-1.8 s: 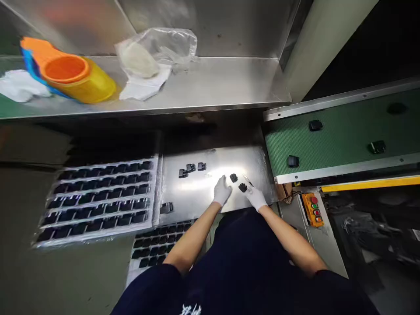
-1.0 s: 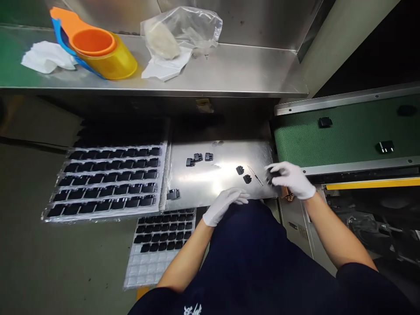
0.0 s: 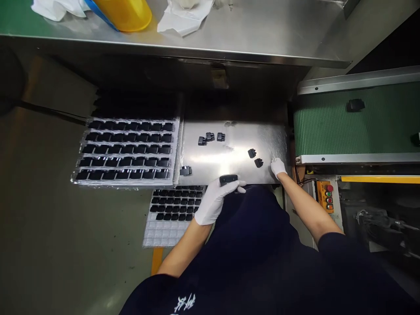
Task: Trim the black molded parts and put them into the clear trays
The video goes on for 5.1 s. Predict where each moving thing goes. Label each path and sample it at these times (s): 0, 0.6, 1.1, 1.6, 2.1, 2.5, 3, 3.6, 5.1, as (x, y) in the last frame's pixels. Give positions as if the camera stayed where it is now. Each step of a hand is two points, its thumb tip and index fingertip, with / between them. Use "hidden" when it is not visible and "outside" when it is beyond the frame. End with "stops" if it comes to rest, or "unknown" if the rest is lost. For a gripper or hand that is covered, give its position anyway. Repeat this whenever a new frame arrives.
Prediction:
black molded housing: (228, 179) (265, 207) (270, 219) (271, 219) (272, 221) (269, 223) (268, 226) (268, 227) (266, 229)
cream utility knife: (273, 159) (284, 194) (283, 202) (315, 193) (318, 190) (314, 193) (312, 196) (275, 211) (293, 206)
left hand: (240, 180)/(241, 178) (283, 227)/(277, 210) (290, 243)/(285, 227) (292, 244)/(285, 222) (292, 247)/(287, 229) (286, 251)/(285, 233) (283, 253)/(283, 236) (286, 257)/(283, 236) (282, 260)/(281, 235)
right hand: (271, 161)/(271, 161) (282, 196)/(286, 187) (286, 206)/(287, 197) (300, 207)/(302, 198) (295, 208)/(306, 212) (298, 205)/(309, 211) (290, 207)/(299, 213) (283, 209)/(292, 212) (294, 213)/(305, 208)

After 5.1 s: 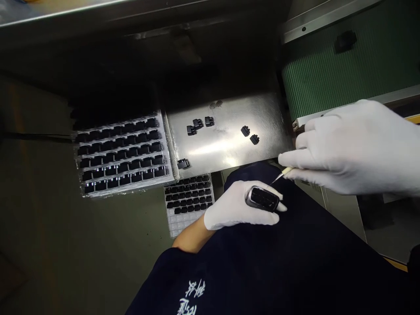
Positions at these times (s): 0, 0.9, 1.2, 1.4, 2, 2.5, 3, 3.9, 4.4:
black molded housing: (263, 199) (239, 167) (264, 164) (276, 162) (366, 178) outside (404, 190) outside outside
black molded housing: (345, 41) (345, 41) (345, 41) (345, 41) (345, 41) (338, 52) (369, 147) (351, 171) (382, 173)
cream utility knife: (289, 170) (264, 143) stops
left hand: (281, 225)/(280, 201) (249, 166)/(241, 158) (259, 155)/(258, 160) (276, 155)/(280, 159) (319, 92)/(321, 88) (333, 60)/(332, 51) (369, 159)/(355, 149) (362, 182)/(349, 174) (389, 188)/(375, 182)
right hand: (284, 172)/(300, 167) (262, 138)/(261, 137) (258, 169)/(255, 148) (271, 167)/(266, 154) (366, 184)/(351, 168) outside/(419, 197) outside/(384, 178) outside outside

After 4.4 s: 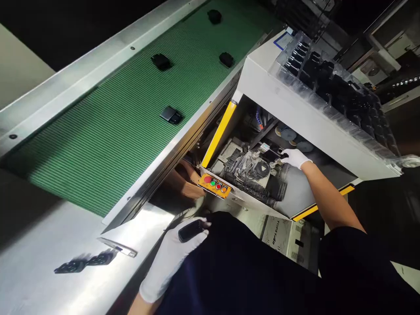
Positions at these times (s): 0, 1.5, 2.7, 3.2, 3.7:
black molded housing: (190, 230) outside hidden hidden hidden
cream utility knife: (119, 247) (119, 247) (30, 277) hidden hidden
left hand: (210, 232)/(209, 224) outside unknown

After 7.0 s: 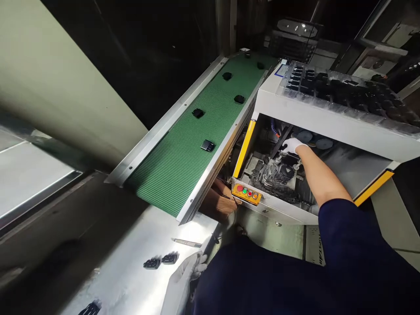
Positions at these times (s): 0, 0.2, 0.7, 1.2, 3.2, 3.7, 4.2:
black-handled tool with thin metal shaft: hidden hidden hidden hidden (212, 237) (215, 233) (212, 247)
right hand: (284, 153)/(282, 149) (282, 154)/(281, 149) (282, 157)/(283, 146) (243, 207)/(241, 203) (206, 240)/(211, 240) (217, 245)/(219, 244) (214, 254)/(226, 250)

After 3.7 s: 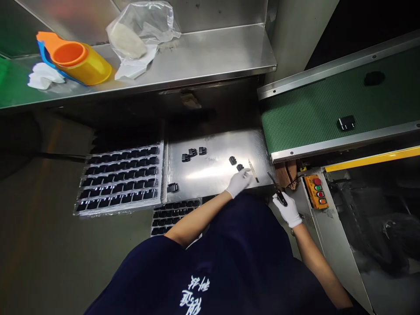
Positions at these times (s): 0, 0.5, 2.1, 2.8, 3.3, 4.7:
small black molded clip: (240, 167) (242, 170) (231, 179) (224, 182) (205, 157) (205, 157)
small black molded clip: (233, 160) (233, 160) (233, 160) (233, 160) (233, 160) (239, 182)
black-handled tool with thin metal shaft: (278, 191) (268, 195) (260, 191) (255, 195) (261, 196) (264, 190)
left hand: (253, 178)/(251, 173) (246, 174)/(242, 171) (237, 185)/(234, 185) (227, 178)/(231, 183) (223, 164)/(225, 167) (241, 189)/(236, 183)
right hand: (274, 198)/(273, 198) (267, 200)/(273, 207) (260, 197)/(267, 201) (257, 200)/(265, 203) (262, 202)/(268, 207) (263, 194)/(269, 199)

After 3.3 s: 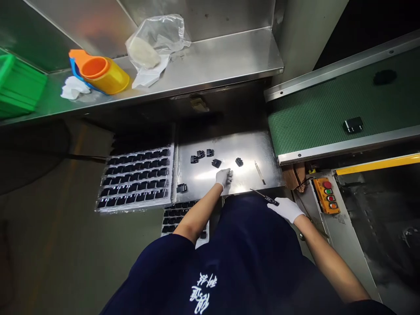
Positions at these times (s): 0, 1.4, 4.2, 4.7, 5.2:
small black molded clip: (239, 162) (245, 184) (220, 149) stops
left hand: (230, 166)/(232, 169) (247, 190)/(242, 185) unknown

